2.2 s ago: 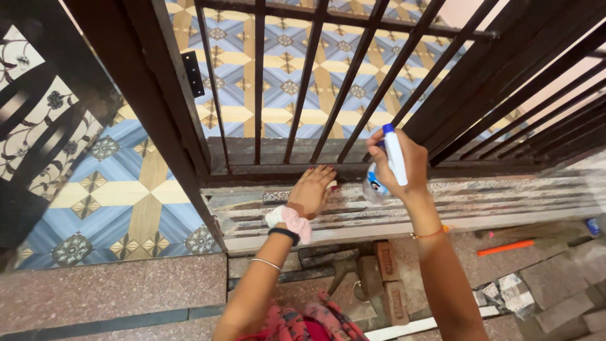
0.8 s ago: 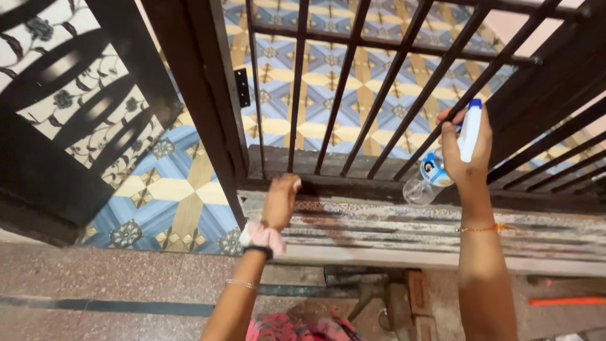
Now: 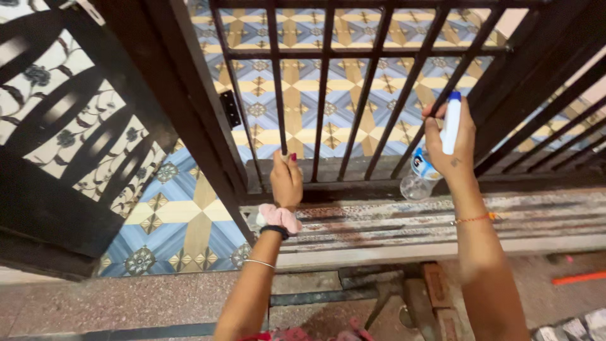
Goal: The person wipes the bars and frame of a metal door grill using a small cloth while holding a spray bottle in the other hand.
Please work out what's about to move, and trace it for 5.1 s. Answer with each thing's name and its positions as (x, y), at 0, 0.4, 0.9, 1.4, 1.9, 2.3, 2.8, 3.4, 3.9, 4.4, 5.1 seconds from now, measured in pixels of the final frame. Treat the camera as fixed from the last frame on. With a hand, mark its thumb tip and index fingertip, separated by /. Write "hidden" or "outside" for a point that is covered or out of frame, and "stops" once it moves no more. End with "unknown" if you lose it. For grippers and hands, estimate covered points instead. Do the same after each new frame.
small beige cloth: (286, 159) (277, 85) (286, 166) (286, 133) (317, 142) (317, 106) (313, 132) (315, 161) (321, 79) (318, 149) (323, 120)
left hand: (291, 155)/(290, 155) (288, 82)/(279, 74) (291, 165)/(290, 158) (287, 140)/(281, 114) (321, 141)/(321, 134) (325, 101)/(330, 108) (324, 128)/(326, 131) (320, 161)/(320, 159) (331, 77)/(333, 82) (325, 148)/(327, 150) (331, 117)/(335, 119)

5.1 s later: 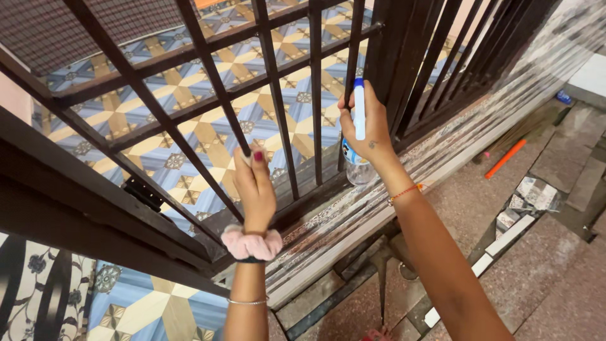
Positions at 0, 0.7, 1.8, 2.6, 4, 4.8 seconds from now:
small beige cloth: (249, 157) (247, 144) (266, 201) (284, 136) (274, 108) (282, 149)
left hand: (256, 152)/(260, 150) (229, 148)/(240, 122) (270, 199)/(268, 191) (284, 158)/(293, 134) (294, 132)/(300, 110) (301, 168)/(304, 149)

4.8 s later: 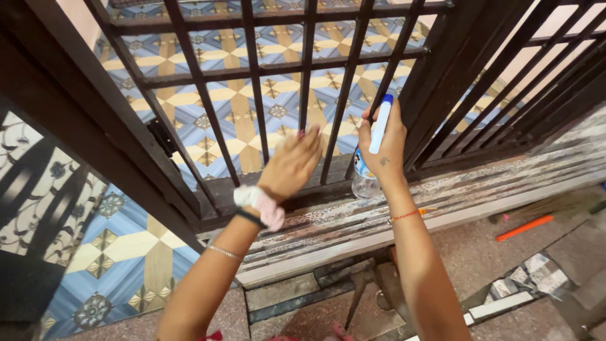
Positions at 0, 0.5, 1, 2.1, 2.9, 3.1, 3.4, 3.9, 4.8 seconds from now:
clear spray bottle with white and blue nozzle: (368, 159) (369, 159) (368, 159) (371, 158) (367, 159) (368, 161) (368, 161) (367, 159) (413, 152)
small beige cloth: (297, 139) (304, 105) (297, 145) (332, 148) (328, 143) (334, 125) (321, 185) (329, 184) (357, 94)
left hand: (310, 162)/(318, 145) (313, 142)/(320, 122) (303, 166)/(316, 149) (335, 166)/(345, 152) (330, 168)/(342, 152) (341, 146)/(348, 127) (334, 197)/(337, 180) (347, 191)/(343, 178) (369, 130)/(381, 105)
right hand: (366, 119)/(374, 112) (365, 121)/(374, 112) (365, 119)/(375, 110) (368, 120)/(379, 101) (365, 120)/(370, 106) (364, 121)/(369, 107) (365, 123)/(370, 112) (365, 121)/(370, 110) (415, 108)/(428, 95)

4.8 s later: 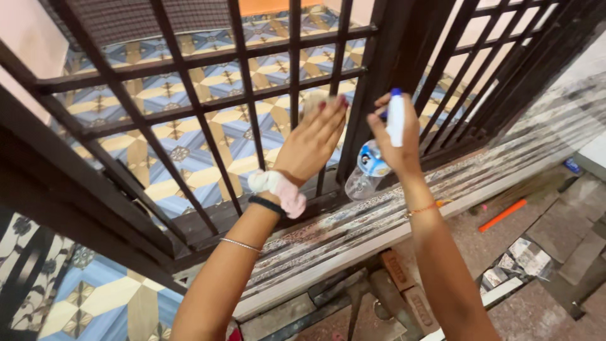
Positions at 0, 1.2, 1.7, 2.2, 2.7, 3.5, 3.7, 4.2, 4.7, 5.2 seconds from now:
clear spray bottle with white and blue nozzle: (376, 156) (375, 147) (380, 150) (381, 153) (361, 155) (357, 155) (355, 155) (358, 155) (352, 160) (357, 156)
small beige cloth: (317, 104) (320, 134) (354, 71) (344, 108) (312, 234) (229, 229) (217, 237) (250, 226) (227, 227) (203, 245)
left hand: (332, 139)/(342, 114) (328, 157)/(333, 143) (371, 109)/(377, 89) (355, 136)/(363, 110) (311, 254)/(324, 237) (241, 227)/(209, 224) (230, 248)/(223, 228) (265, 228)/(264, 217) (242, 227)/(236, 216) (218, 247)/(212, 233)
right hand: (373, 115)/(384, 101) (367, 95)/(372, 96) (381, 103)/(382, 91) (371, 110)/(374, 104) (347, 110)/(363, 106) (356, 108)/(361, 99) (351, 108)/(361, 97) (359, 106)/(364, 95) (351, 114)/(360, 101) (353, 109)/(362, 102)

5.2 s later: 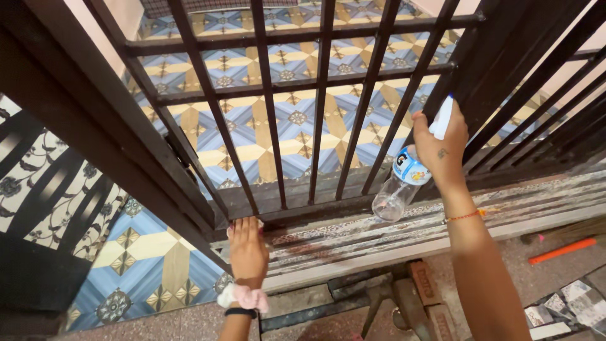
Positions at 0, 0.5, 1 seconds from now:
small beige cloth: (243, 226) (296, 217) (336, 206)
left hand: (257, 231)/(253, 217) (306, 225)/(311, 216) (348, 210)/(345, 198)

